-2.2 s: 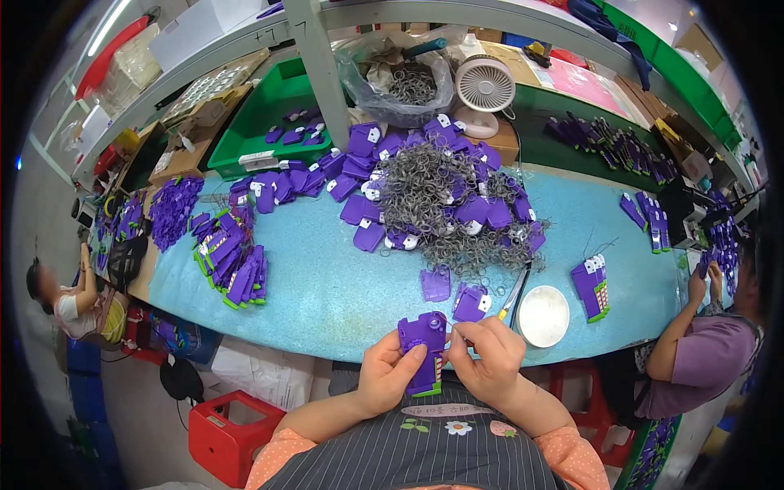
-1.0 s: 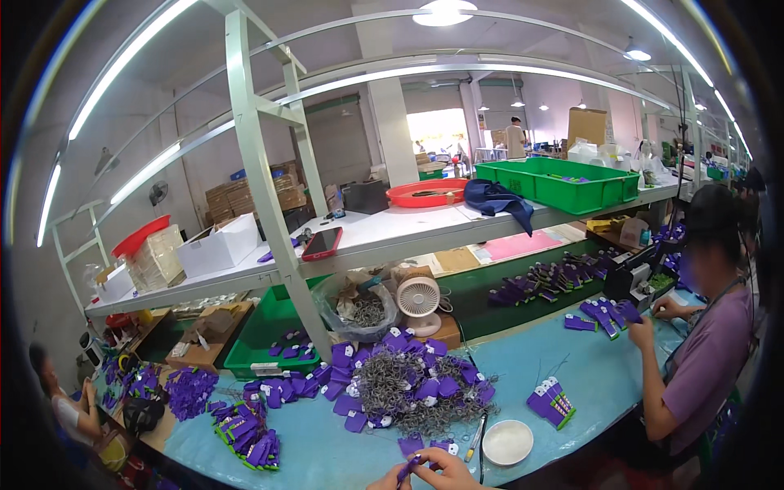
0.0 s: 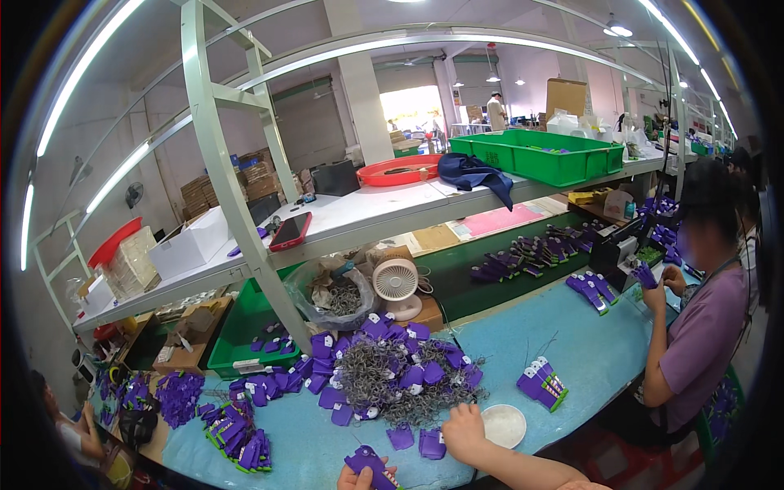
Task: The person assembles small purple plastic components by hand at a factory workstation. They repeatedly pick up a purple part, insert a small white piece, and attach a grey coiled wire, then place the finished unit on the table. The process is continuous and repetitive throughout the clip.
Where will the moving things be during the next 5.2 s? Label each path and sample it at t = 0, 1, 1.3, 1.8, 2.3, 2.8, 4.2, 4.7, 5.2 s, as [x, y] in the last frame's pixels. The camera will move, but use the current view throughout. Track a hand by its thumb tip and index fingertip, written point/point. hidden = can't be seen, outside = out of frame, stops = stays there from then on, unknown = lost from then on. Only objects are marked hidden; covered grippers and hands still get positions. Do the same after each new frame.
purple toy body with green end and stripes: [371, 469] [351, 483] [400, 466] [399, 481] [400, 489] [407, 487] [413, 481] [414, 487] [426, 489]
small grey wire spring: hidden hidden hidden hidden [528, 419] [515, 426] [432, 461] [428, 470] [437, 470]
left hand: [370, 469]/[374, 461] [348, 479]/[347, 467] [394, 473]/[395, 461] [400, 477]/[406, 464] [400, 488]/[402, 474] [405, 487]/[409, 470] [415, 481]/[423, 463] [415, 489]/[425, 471] [424, 488]/[431, 471]
right hand: [446, 433]/[449, 429] [453, 434]/[451, 431] [423, 457]/[421, 452] [470, 434]/[467, 434] [536, 420]/[541, 418] [525, 429]/[527, 428] [442, 466]/[442, 465] [436, 468]/[437, 464] [447, 468]/[448, 465]

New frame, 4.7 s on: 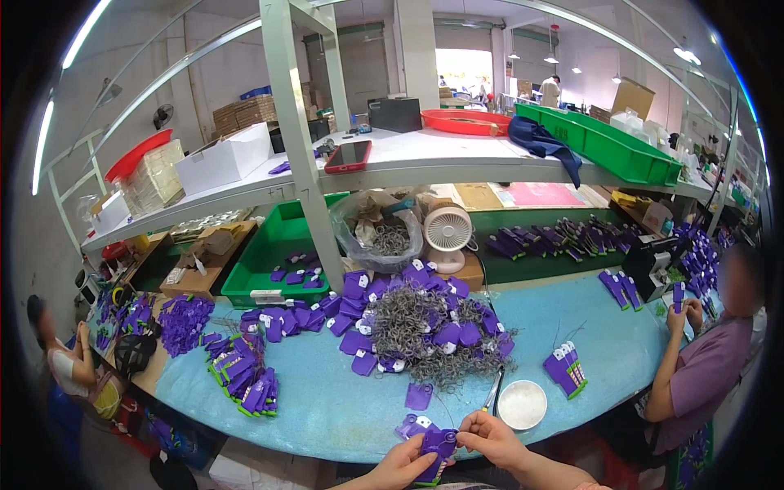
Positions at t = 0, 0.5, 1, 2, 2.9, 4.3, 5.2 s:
purple toy body with green end and stripes: [436, 454] [446, 456] [444, 467] [413, 454] [425, 484] [418, 474] [433, 454]
purple cover with white tip: [416, 428] [416, 428] [416, 428] [416, 428] [430, 463] [421, 456] [426, 445]
small grey wire spring: [451, 437] [464, 439] [459, 450] [413, 436] hidden hidden hidden
left hand: [438, 457]/[449, 439] [446, 457]/[455, 439] [442, 469]/[454, 456] [411, 459]/[410, 439] [431, 481]/[434, 457] [417, 455]/[426, 445] [423, 450]/[424, 439]
right hand: [460, 437]/[461, 433] [474, 439]/[475, 436] [467, 446]/[471, 442] [416, 448]/[412, 445] [440, 458]/[431, 447] [430, 446]/[427, 444] [445, 457]/[450, 444]

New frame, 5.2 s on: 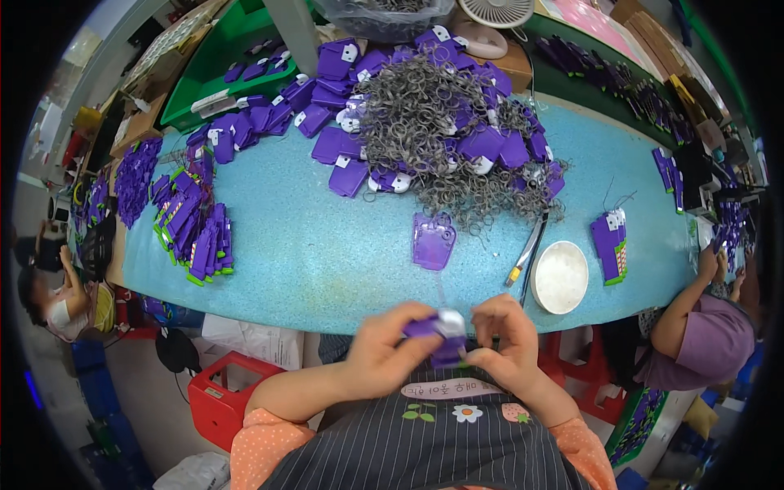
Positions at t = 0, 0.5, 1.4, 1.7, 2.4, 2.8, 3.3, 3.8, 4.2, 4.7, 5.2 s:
purple toy body with green end and stripes: [446, 349] [433, 334] [452, 356] [457, 346] [644, 254] [596, 240] [604, 255] stops
purple cover with white tip: [436, 327] [415, 315] [456, 352] [461, 341] [654, 235] [599, 232] stops
purple cover with white tip: [348, 175] [348, 175] [348, 175] [348, 175] [349, 177] [336, 174] [410, 311] [445, 285] [453, 284] stops
flat purple inner plate: hidden hidden hidden hidden hidden hidden [412, 317] [255, 230] [166, 183] hidden hidden
bunch of purple and green toy bodies: [194, 225] [194, 225] [194, 225] [194, 225] [194, 225] [194, 225] [194, 225] [194, 225] [194, 225] [271, 243] [269, 265]
bunch of purple covers with white tips: [239, 127] [239, 127] [239, 127] [239, 127] [239, 127] [239, 127] [239, 127] [239, 127] [239, 127] [239, 127] [257, 127]
left hand: [433, 340]/[434, 318] [414, 320]/[413, 309] [451, 352]/[468, 337] [449, 366]/[462, 332] [348, 196]/[335, 173] [328, 193]/[319, 198] [400, 337]/[409, 295] [238, 239]/[241, 238] [183, 168]/[187, 173] [250, 205]/[247, 208] [220, 132]/[221, 131]
right hand: [461, 353]/[470, 329] [438, 345]/[438, 345] [460, 355]/[447, 341] [466, 349]/[452, 336] [658, 240]/[661, 231] [608, 236]/[627, 222] [413, 339]/[422, 280] [445, 302]/[466, 255] [401, 337]/[404, 302] [325, 311]/[308, 253] [404, 293]/[405, 263]

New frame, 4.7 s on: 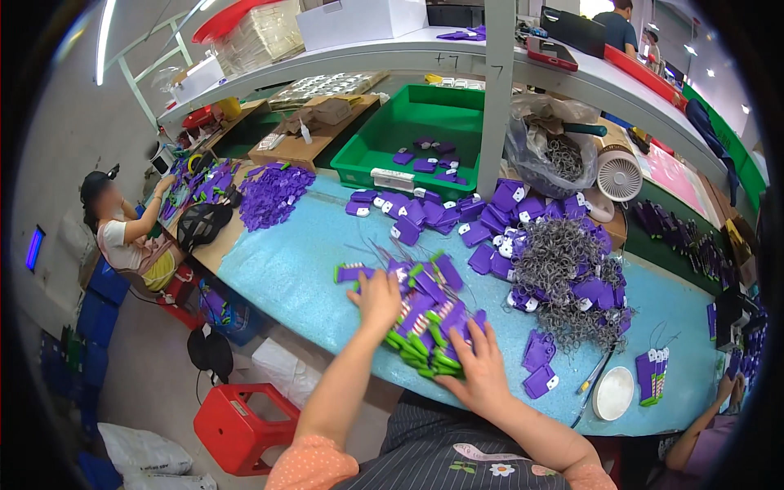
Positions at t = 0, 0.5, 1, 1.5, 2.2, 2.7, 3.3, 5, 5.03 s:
flat purple inner plate: hidden hidden hidden [513, 376] [506, 373] [494, 403] [461, 402] [522, 406] [522, 405]
bunch of purple and green toy bodies: [423, 316] [447, 330] [472, 338] stops
bunch of purple covers with white tips: [404, 213] [404, 213] [459, 241] [456, 257] stops
purple toy body with green end and stripes: hidden hidden hidden [567, 385] [507, 396] [490, 419] [464, 419] [516, 422] [516, 421]
purple toy body with green end and stripes: hidden hidden hidden hidden [545, 345] [521, 361] [571, 338] [535, 373] [535, 373]
left hand: [394, 277]/[385, 278] [372, 202]/[370, 200] [440, 245]/[434, 245] [511, 382]/[518, 367] [505, 383]/[513, 372] [490, 407]/[498, 402] [457, 411]/[464, 396] [518, 417]/[530, 407] [518, 417]/[530, 406]
right hand: [442, 381]/[453, 334] [505, 384]/[517, 360] [536, 385]/[544, 369] [569, 410]/[573, 397] [545, 407]/[561, 380] [529, 375]/[529, 361] [577, 347]/[577, 347] [552, 407]/[556, 401] [552, 407]/[555, 401]

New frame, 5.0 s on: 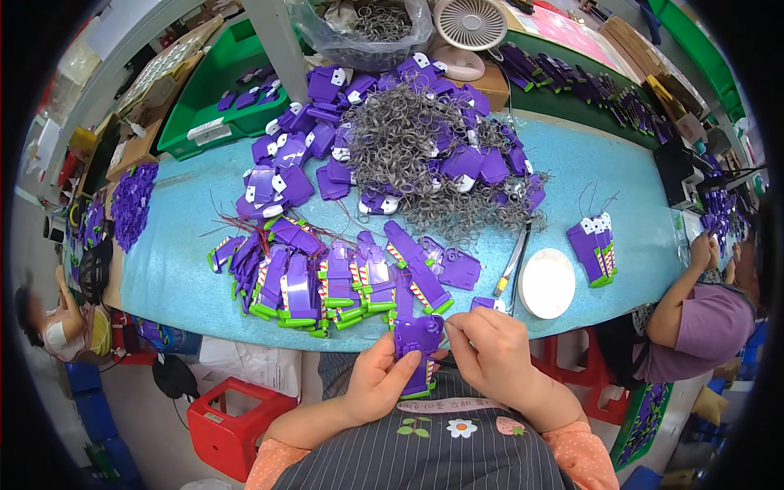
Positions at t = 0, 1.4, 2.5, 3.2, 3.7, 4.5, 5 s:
purple cover with white tip: [486, 306] [486, 306] [486, 306] [486, 306] [486, 306] [486, 306] [477, 326]
flat purple inner plate: [418, 336] [433, 341] [402, 345] [425, 341] [454, 346] [472, 396] [434, 362]
purple toy body with green end and stripes: [416, 358] [427, 348] [404, 362] [424, 360] [448, 369] [461, 402] [431, 386]
small grey wire spring: hidden hidden [510, 182] [566, 299] [556, 328] [489, 398] [444, 352]
left hand: [416, 353]/[430, 333] [432, 357]/[432, 331] [405, 363]/[416, 340] [424, 357]/[437, 334] [448, 367]/[463, 339] [451, 405]/[473, 387] [431, 389]/[441, 356]
right hand: [454, 333]/[456, 325] [452, 343]/[443, 325] [502, 194]/[510, 189] [576, 306]/[581, 310] [562, 332]/[561, 332] [494, 377]/[494, 364] [486, 338]/[496, 311]

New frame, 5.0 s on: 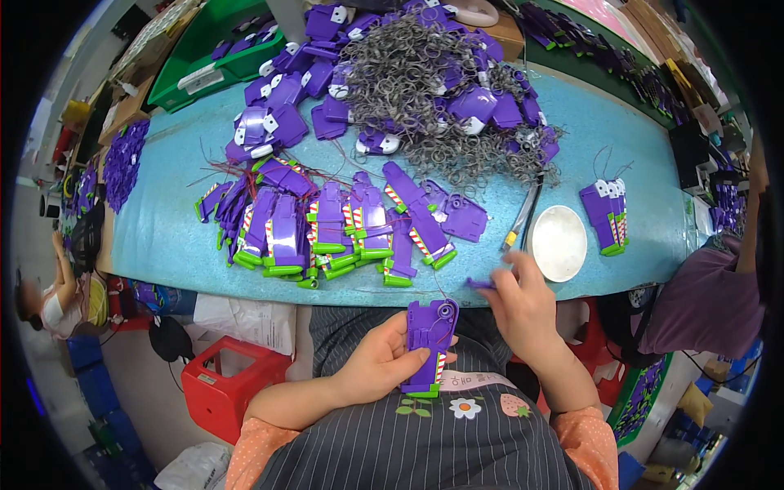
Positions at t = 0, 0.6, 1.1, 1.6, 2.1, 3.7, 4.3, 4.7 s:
purple cover with white tip: [481, 284] [444, 326] [451, 324] [445, 313] [423, 287] [593, 195] stops
purple toy body with green end and stripes: [429, 349] [435, 356] [438, 349] [448, 332] [442, 310] [601, 219] stops
purple toy body with green end and stripes: [431, 238] [431, 238] [431, 238] [431, 238] [431, 238] [431, 238] [436, 297] [421, 343]
flat purple inner plate: hidden hidden hidden hidden hidden [421, 314] [405, 266] [431, 312]
left hand: [429, 353]/[440, 316] [439, 359]/[454, 320] [442, 335]/[452, 315] [437, 318]/[438, 297] [419, 298]/[422, 281] [409, 309]/[420, 296] [392, 274]/[411, 251] [429, 319]/[441, 305]
right hand: [490, 299]/[503, 269] [454, 326]/[454, 301] [467, 313]/[468, 302] [461, 332]/[469, 296] [451, 315]/[454, 312] [455, 298]/[481, 242] [466, 324]/[456, 308] [497, 262]/[484, 227]

